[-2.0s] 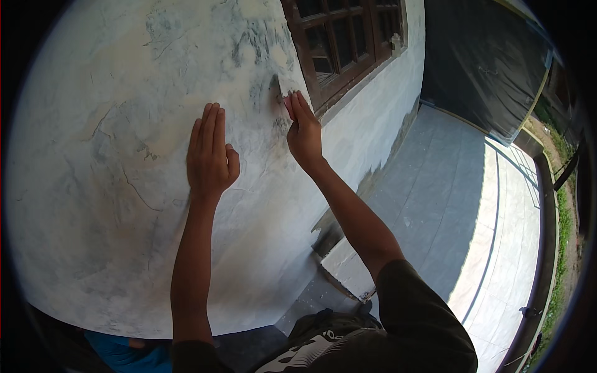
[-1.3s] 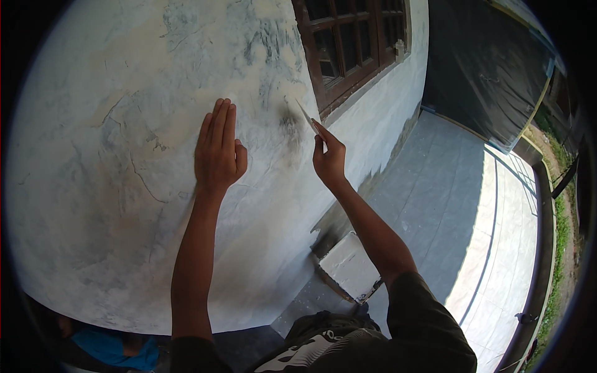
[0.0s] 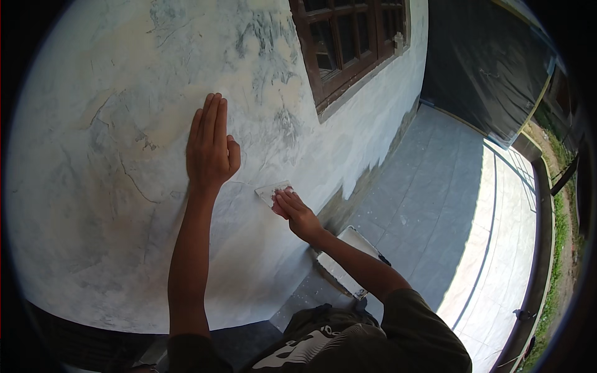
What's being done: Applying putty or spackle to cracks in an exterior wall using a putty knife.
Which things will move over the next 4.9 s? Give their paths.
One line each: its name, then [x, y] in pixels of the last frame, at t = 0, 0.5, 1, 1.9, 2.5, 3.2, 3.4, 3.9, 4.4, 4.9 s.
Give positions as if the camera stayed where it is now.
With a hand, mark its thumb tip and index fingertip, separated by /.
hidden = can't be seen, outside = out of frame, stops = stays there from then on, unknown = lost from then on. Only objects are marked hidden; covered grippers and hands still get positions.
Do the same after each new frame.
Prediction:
red-handled putty knife: [275, 195] [317, 107] [275, 181] [303, 167] [273, 147] [262, 222] [294, 190] [288, 103] [300, 134] [278, 219]
right hand: [289, 210]/[277, 195] [320, 120]/[320, 106] [293, 188]/[281, 177] [310, 180]/[307, 167] [288, 164]/[277, 148] [279, 230]/[266, 214] [304, 207]/[296, 193] [296, 122]/[290, 107] [303, 155]/[299, 140] [290, 226]/[281, 213]

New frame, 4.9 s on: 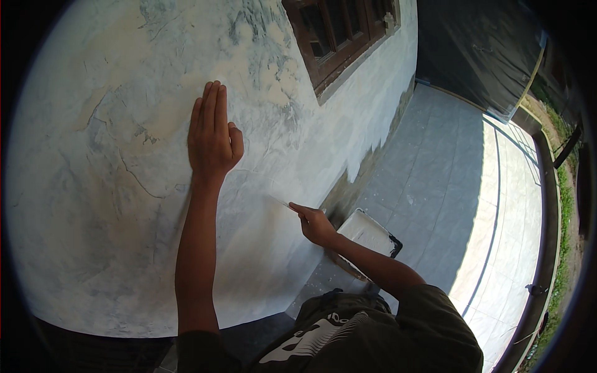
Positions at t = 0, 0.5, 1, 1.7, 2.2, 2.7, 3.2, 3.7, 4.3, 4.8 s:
red-handled putty knife: [286, 204] [287, 85] [286, 181] [284, 206] [282, 104] [297, 173] [264, 218] [282, 104] [302, 119] [282, 192]
right hand: [300, 211]/[290, 198] [303, 103]/[297, 85] [303, 183]/[294, 170] [295, 214]/[285, 200] [283, 127]/[279, 109] [311, 185]/[298, 169] [278, 224]/[266, 212] [295, 122]/[288, 107] [301, 139]/[300, 124] [297, 206]/[286, 192]

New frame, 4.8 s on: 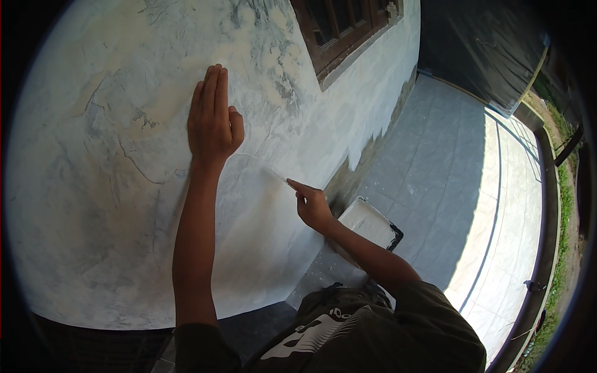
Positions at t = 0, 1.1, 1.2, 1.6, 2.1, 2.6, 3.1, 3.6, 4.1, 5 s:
red-handled putty knife: [283, 179] [284, 85] [273, 105] [298, 142] [276, 115] [302, 84] [282, 193] [285, 90] [303, 123] [304, 141]
right hand: [297, 193]/[287, 179] [281, 105]/[282, 87] [266, 124]/[269, 107] [307, 159]/[297, 138] [273, 131]/[272, 117] [303, 109]/[304, 85] [295, 202]/[283, 186] [284, 109]/[281, 94] [309, 143]/[303, 125] [311, 152]/[308, 133]

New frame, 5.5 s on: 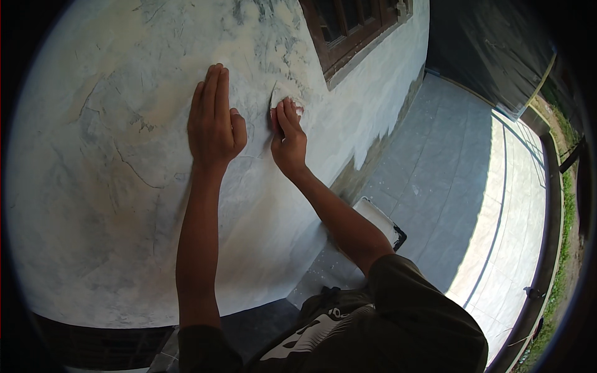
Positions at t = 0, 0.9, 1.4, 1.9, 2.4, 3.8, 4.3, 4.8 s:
red-handled putty knife: [285, 99] [293, 99] [318, 98] [290, 185] [292, 103] [301, 89] [292, 162] [272, 164]
right hand: [279, 126]/[278, 103] [306, 123]/[298, 103] [313, 126]/[313, 107] [301, 202]/[293, 183] [292, 127]/[290, 109] [308, 112]/[306, 91] [303, 171]/[294, 149] [269, 184]/[266, 165]

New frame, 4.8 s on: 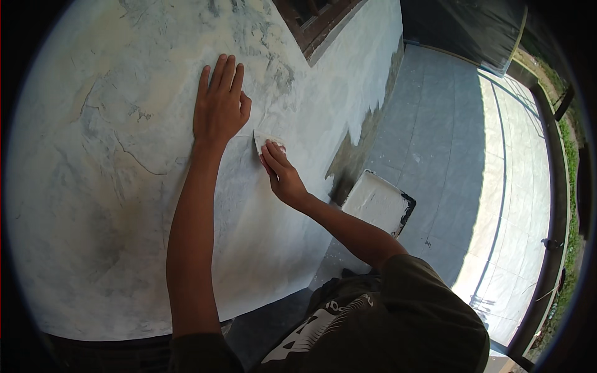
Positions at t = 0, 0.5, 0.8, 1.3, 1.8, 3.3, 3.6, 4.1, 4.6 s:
red-handled putty knife: [268, 145] [295, 101] [273, 74] [294, 95] [282, 184] [277, 190] [293, 76] [274, 179] [258, 129]
right hand: [269, 165]/[263, 147] [303, 112]/[299, 97] [279, 91]/[271, 77] [301, 116]/[294, 98] [294, 188]/[283, 176] [292, 200]/[277, 192] [300, 99]/[296, 78] [289, 176]/[274, 164] [262, 154]/[251, 135]

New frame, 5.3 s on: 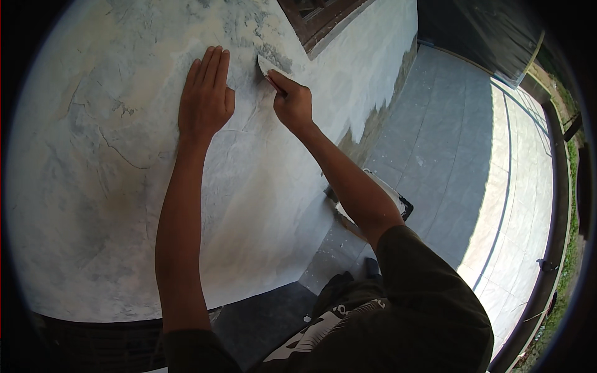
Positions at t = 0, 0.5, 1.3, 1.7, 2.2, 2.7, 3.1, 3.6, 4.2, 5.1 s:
red-handled putty knife: [269, 71] [275, 153] [294, 116] [268, 88] [292, 94] [263, 169] [271, 75] [301, 84] [264, 177] [286, 87]
right hand: [282, 89]/[271, 71] [285, 162]/[276, 145] [300, 138]/[294, 115] [264, 107]/[261, 90] [301, 115]/[293, 94] [279, 165]/[265, 153] [260, 94]/[263, 82] [307, 106]/[300, 84] [279, 174]/[265, 159] [299, 110]/[291, 90]

